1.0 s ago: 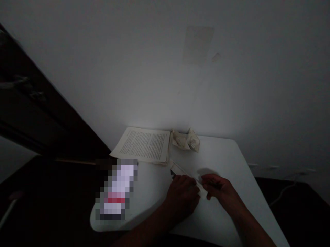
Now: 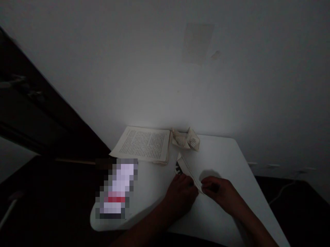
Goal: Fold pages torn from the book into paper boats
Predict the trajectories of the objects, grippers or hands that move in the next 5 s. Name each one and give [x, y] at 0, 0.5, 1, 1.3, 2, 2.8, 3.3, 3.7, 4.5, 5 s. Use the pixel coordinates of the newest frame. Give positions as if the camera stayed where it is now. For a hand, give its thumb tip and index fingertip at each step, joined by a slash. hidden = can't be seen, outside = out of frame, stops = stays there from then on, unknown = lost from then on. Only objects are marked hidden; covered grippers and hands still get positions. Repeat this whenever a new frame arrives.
partly folded book page: [186, 174] [184, 170] [184, 169] [184, 169] [184, 169] [183, 169] [188, 177] [189, 178] [190, 179] [190, 181]
left hand: [197, 192]/[195, 194] [196, 190]/[197, 188] [193, 186]/[195, 187] [192, 187]/[194, 187] [192, 186]/[194, 188] [190, 187]/[194, 188] [186, 184]/[188, 174] [198, 192]/[185, 161] [197, 195]/[188, 163] [197, 197]/[189, 164]
right hand: [204, 189]/[201, 185] [203, 190]/[202, 190] [197, 187]/[200, 186] [203, 189]/[204, 187] [199, 188]/[201, 187] [209, 191]/[207, 190] [201, 192]/[200, 183] [197, 184]/[196, 177] [191, 171]/[193, 178] [188, 174]/[191, 180]

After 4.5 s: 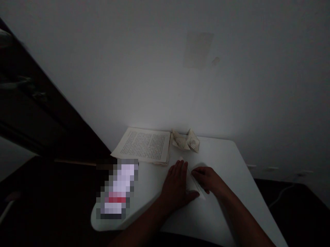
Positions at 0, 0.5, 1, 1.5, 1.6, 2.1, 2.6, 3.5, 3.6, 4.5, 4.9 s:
partly folded book page: [190, 180] [190, 182] [187, 176] [187, 178] [188, 179] [187, 182] [186, 183] [186, 182] [189, 174] [185, 175] [189, 171]
left hand: [197, 196]/[188, 164] [197, 198]/[190, 165] [185, 177]/[178, 158] [182, 171]/[183, 169] [181, 169]/[183, 171] [180, 169]/[180, 175] [178, 166]/[180, 169] [176, 162]/[179, 167] [174, 161]/[178, 166] [173, 163]/[174, 172] [193, 186]/[182, 158]
right hand: [191, 172]/[193, 179] [188, 175]/[191, 181] [192, 173]/[196, 173] [191, 174]/[191, 176] [191, 175]/[193, 181] [190, 178]/[193, 184] [189, 180]/[194, 186] [190, 178]/[195, 184] [194, 172]/[197, 179] [186, 181]/[189, 186] [189, 177]/[192, 179]

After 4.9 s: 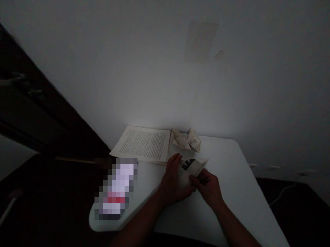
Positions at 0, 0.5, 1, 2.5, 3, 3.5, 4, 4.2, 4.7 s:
partly folded book page: [190, 171] [189, 171] [189, 170] [187, 171] [188, 174] [186, 175] [185, 176] [183, 173] [182, 170]
left hand: [193, 187]/[183, 158] [192, 188]/[186, 162] [187, 183]/[183, 160] [177, 171]/[179, 159] [190, 190]/[181, 158] [191, 196]/[182, 158] [191, 192]/[183, 162] [189, 185]/[181, 166] [183, 174]/[177, 163]
right hand: [190, 177]/[192, 179] [191, 183]/[191, 177] [195, 174]/[198, 171] [194, 178]/[191, 173] [193, 181]/[189, 177] [191, 185]/[188, 183] [189, 188]/[189, 186] [188, 186]/[188, 186] [193, 180]/[193, 171]

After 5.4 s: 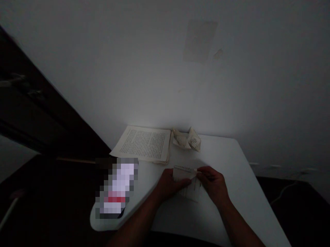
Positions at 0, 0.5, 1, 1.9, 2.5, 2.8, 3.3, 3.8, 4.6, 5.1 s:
partly folded book page: [188, 184] [188, 187] [188, 188] [187, 191] [188, 184] [189, 181] [190, 182] [189, 176] [184, 171] [185, 170]
left hand: [190, 181]/[189, 176] [184, 171]/[187, 171] [187, 174]/[189, 171] [187, 177]/[191, 175] [181, 169]/[178, 158] [186, 178]/[184, 165] [198, 198]/[192, 170] [188, 188]/[190, 172] [178, 180]/[182, 175] [181, 183]/[182, 175]
right hand: [197, 174]/[197, 172] [194, 174]/[195, 169] [192, 174]/[193, 171] [192, 177]/[193, 174] [195, 172]/[195, 173] [195, 170]/[195, 172] [195, 172]/[194, 174] [195, 176]/[192, 175] [186, 190]/[186, 193] [188, 186]/[183, 182]

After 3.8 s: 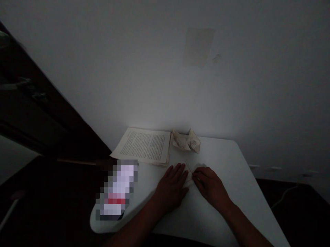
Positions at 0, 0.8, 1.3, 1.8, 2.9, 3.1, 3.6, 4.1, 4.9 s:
partly folded book page: [189, 178] [184, 173] [185, 171] [183, 166] [185, 174] [187, 175] [188, 176] [188, 177] [186, 174]
left hand: [188, 190]/[189, 173] [177, 181]/[182, 176] [181, 185]/[182, 176] [180, 184]/[183, 174] [181, 185]/[185, 173] [182, 185]/[187, 173] [182, 186]/[187, 174] stops
right hand: [195, 178]/[192, 176] [186, 192]/[185, 195] [188, 188]/[183, 183] [184, 184]/[174, 168] [189, 174]/[185, 159] [192, 173]/[187, 161] [199, 182]/[192, 167] [202, 190]/[196, 176] [194, 172]/[188, 163]

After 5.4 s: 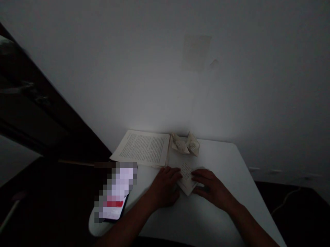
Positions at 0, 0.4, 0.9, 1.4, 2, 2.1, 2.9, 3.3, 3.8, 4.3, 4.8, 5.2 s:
left hand: [177, 190]/[182, 179] [176, 182]/[179, 182] [174, 177]/[176, 178] [174, 176]/[175, 179] [173, 179]/[180, 172] [174, 178]/[180, 171] [181, 186]/[186, 178] [184, 187]/[187, 182] [184, 188]/[187, 183] [184, 187]/[186, 184] [184, 187]/[188, 181] [184, 188]/[189, 179]
right hand: [195, 190]/[191, 179] [199, 185]/[193, 180] [200, 180]/[195, 179] [197, 177]/[196, 180] [196, 176]/[197, 179] [197, 176]/[197, 180] [195, 173]/[196, 177] [192, 173]/[195, 177] [189, 174]/[195, 176] [191, 176]/[196, 178] stops

